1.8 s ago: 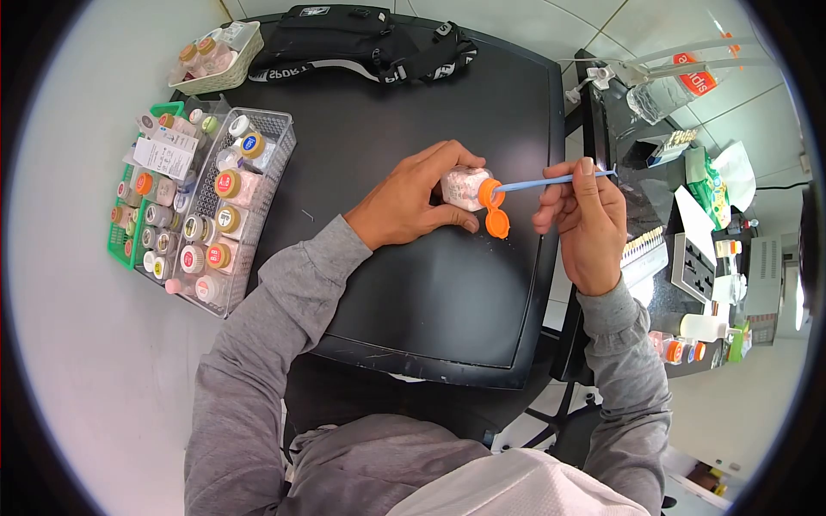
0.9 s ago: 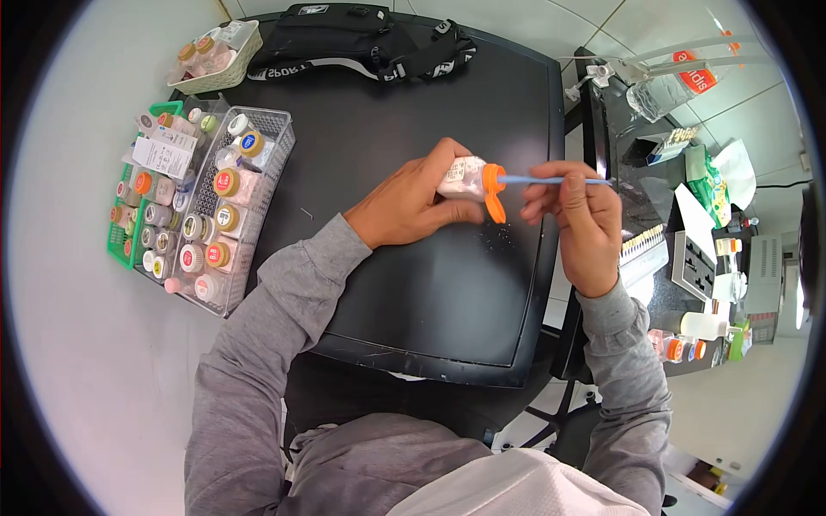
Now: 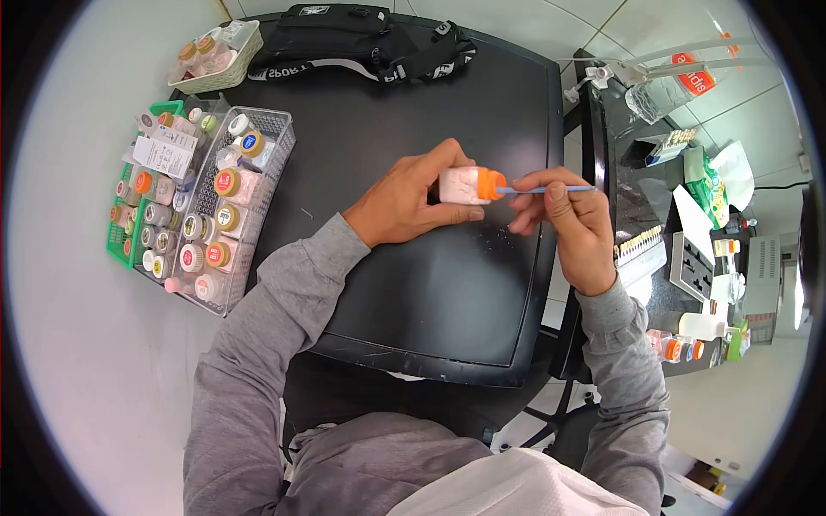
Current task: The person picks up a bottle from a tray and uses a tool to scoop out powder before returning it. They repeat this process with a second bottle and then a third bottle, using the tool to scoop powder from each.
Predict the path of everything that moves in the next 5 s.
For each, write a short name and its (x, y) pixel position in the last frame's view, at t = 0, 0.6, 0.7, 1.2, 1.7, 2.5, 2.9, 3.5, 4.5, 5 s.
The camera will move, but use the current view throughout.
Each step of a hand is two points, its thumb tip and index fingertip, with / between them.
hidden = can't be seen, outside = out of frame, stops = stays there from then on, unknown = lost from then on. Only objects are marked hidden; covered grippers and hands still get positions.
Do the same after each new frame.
left hand: (476, 218)/(465, 174) (474, 216)/(480, 151) (476, 230)/(484, 156) (484, 218)/(463, 176) (479, 216)/(469, 173) (476, 208)/(466, 162) (475, 205)/(475, 157) (472, 215)/(474, 156) (476, 211)/(466, 161) (476, 213)/(476, 161)
right hand: (556, 180)/(518, 184) (556, 180)/(521, 187) (558, 182)/(525, 184) (541, 189)/(511, 189) (557, 182)/(522, 183) (549, 181)/(516, 179) (559, 179)/(525, 177) (541, 188)/(512, 181) (543, 187)/(511, 185) (557, 176)/(521, 181)

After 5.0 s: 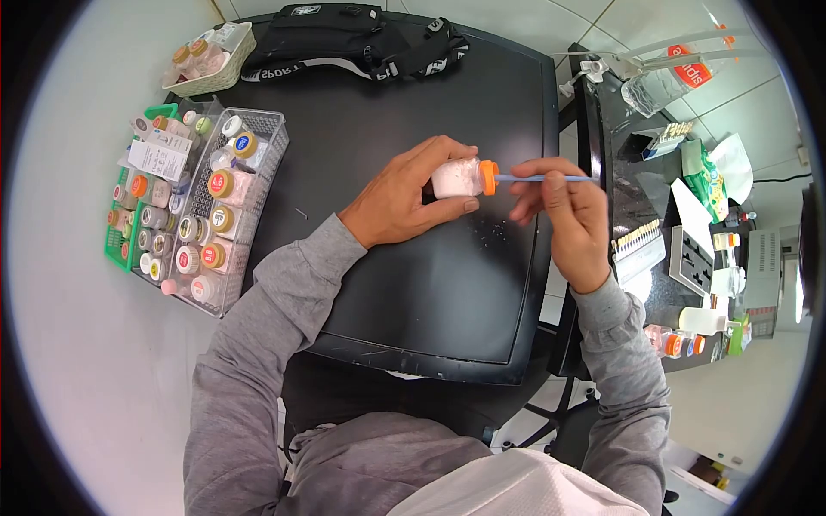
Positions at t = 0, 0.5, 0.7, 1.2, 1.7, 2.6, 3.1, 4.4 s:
blue scooping tool: (545, 178) (533, 183) (531, 187) (548, 177) (534, 182) (545, 179) (531, 197) (541, 189)
left hand: (470, 209)/(469, 157) (468, 204)/(458, 144) (466, 205)/(447, 152) (473, 203)/(471, 148) (470, 202)/(462, 147) (473, 208)/(447, 147) (471, 219)/(450, 152) (472, 211)/(471, 155)
right hand: (551, 170)/(515, 176) (536, 175)/(504, 184) (536, 180)/(503, 182) (547, 175)/(514, 172) (545, 177)/(513, 173) (558, 179)/(530, 169) (533, 191)/(507, 184) (532, 184)/(510, 179)

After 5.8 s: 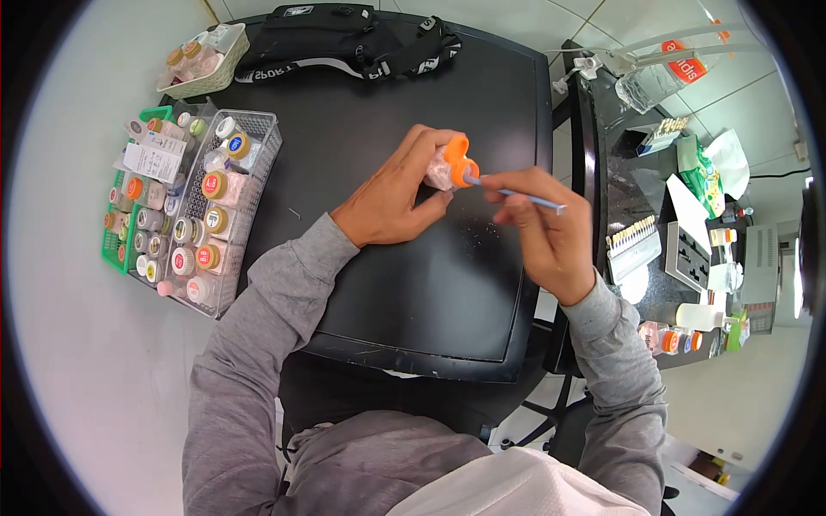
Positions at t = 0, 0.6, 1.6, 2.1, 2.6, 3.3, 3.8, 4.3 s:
powder bottle with orange flip cap: (449, 169) (448, 172) (446, 169) (445, 172) (442, 184) (447, 178) (443, 186) (449, 172)
left hand: (456, 202)/(453, 146) (454, 205)/(458, 151) (453, 199)/(452, 147) (455, 202)/(452, 143) (461, 208)/(449, 157) (456, 205)/(453, 159) (462, 213)/(447, 165) (444, 193)/(463, 148)
right hand: (517, 188)/(493, 180) (517, 191)/(493, 180) (509, 193)/(487, 181) (503, 200)/(484, 185) (499, 202)/(481, 188) (508, 194)/(489, 186) (512, 192)/(493, 186) (502, 193)/(485, 184)

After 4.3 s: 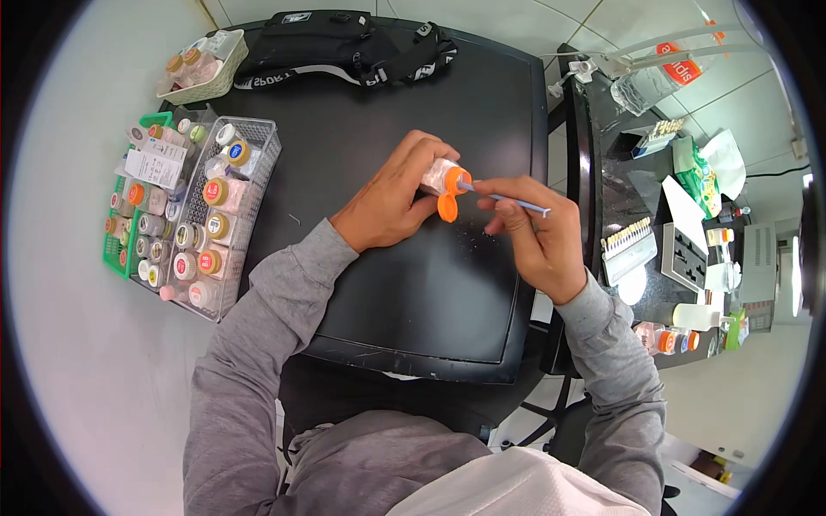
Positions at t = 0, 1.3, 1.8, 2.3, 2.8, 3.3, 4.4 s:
powder bottle with orange flip cap: (445, 178) (442, 178) (442, 178) (421, 157) (421, 174) (411, 163) (162, 188)
blue scooping tool: (505, 199) (532, 172) (540, 168) (539, 156) (528, 157) (526, 163) (514, 172)
left hand: (441, 198)/(458, 154) (452, 206)/(458, 160) (454, 207)/(467, 158) (443, 190)/(433, 146) (442, 180)/(439, 166) (437, 178)/(422, 149) (178, 195)/(161, 170)
right hand: (497, 198)/(480, 189) (560, 162)/(524, 157) (571, 155)/(531, 151) (585, 148)/(543, 134) (576, 149)/(534, 134) (572, 148)/(529, 137) (556, 152)/(515, 149)

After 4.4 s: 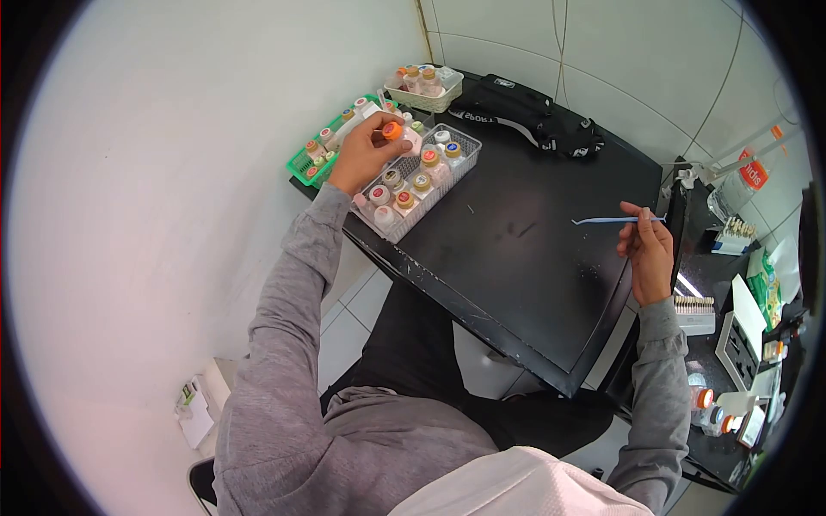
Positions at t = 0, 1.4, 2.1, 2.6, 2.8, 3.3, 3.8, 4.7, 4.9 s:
powder bottle with orange flip cap: (400, 137) (412, 167) stops
blue scooping tool: (619, 219) (608, 227) (606, 228) (620, 227) (616, 227) (610, 230) stops
powder bottle with gold flip cap: (405, 203) (406, 202) (412, 169) (528, 173) (549, 185) (539, 212) (539, 215) (399, 192) (399, 199)
left hand: (409, 147)/(401, 127) (400, 205)/(401, 186) (404, 159)/(395, 154) (514, 137)/(539, 146) (555, 167)/(565, 171) (537, 169)/(552, 208) (549, 198)/(554, 211) (409, 204)/(400, 179) (411, 204)/(400, 187)
right hand: (646, 209)/(623, 205) (631, 212)/(609, 214) (627, 213)/(606, 216) (644, 209)/(620, 219) (637, 209)/(615, 221) (630, 211)/(608, 224) stops

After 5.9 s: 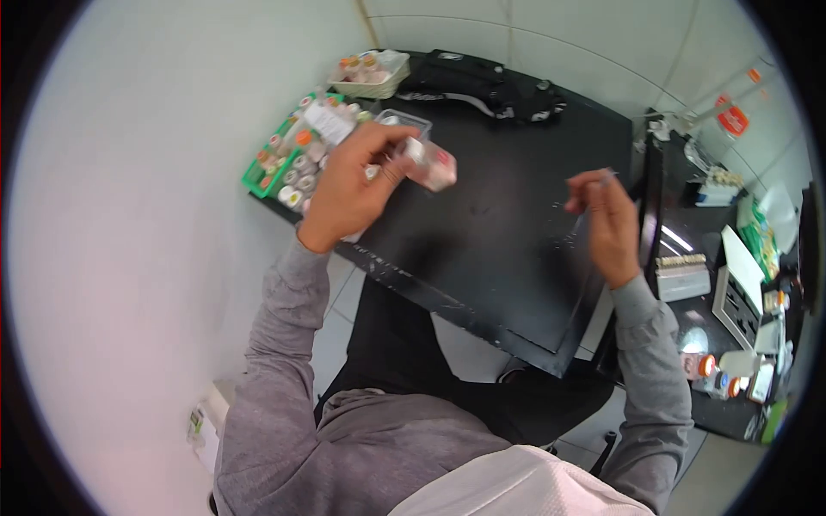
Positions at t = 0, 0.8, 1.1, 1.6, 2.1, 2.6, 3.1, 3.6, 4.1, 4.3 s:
blue scooping tool: (581, 215) (571, 194) (567, 195) (582, 187) (574, 186) (605, 186) (577, 192) (577, 198) stops
square powder jar with red label: (431, 165) (563, 201) (563, 205) (563, 195) (552, 193) (539, 174) (540, 174) (545, 183) (544, 185) (539, 186)
white screw cap with red sticker: (410, 151) (546, 187) (543, 189) (516, 183) (518, 180) stops
left hand: (406, 163)/(411, 135) (548, 190)/(552, 160) (546, 200)/(539, 181) (522, 196)/(513, 173) (542, 213)/(559, 154) (531, 183)/(545, 150) (541, 192)/(546, 153) (541, 199)/(552, 164) (546, 205)/(550, 167) (546, 209)/(550, 163)
right hand: (592, 185)/(578, 185) (548, 219)/(562, 187) (548, 222)/(559, 188) (558, 216)/(565, 174) (550, 211)/(558, 171) (597, 187)/(601, 181) (565, 211)/(573, 186) (567, 207)/(567, 190) stops

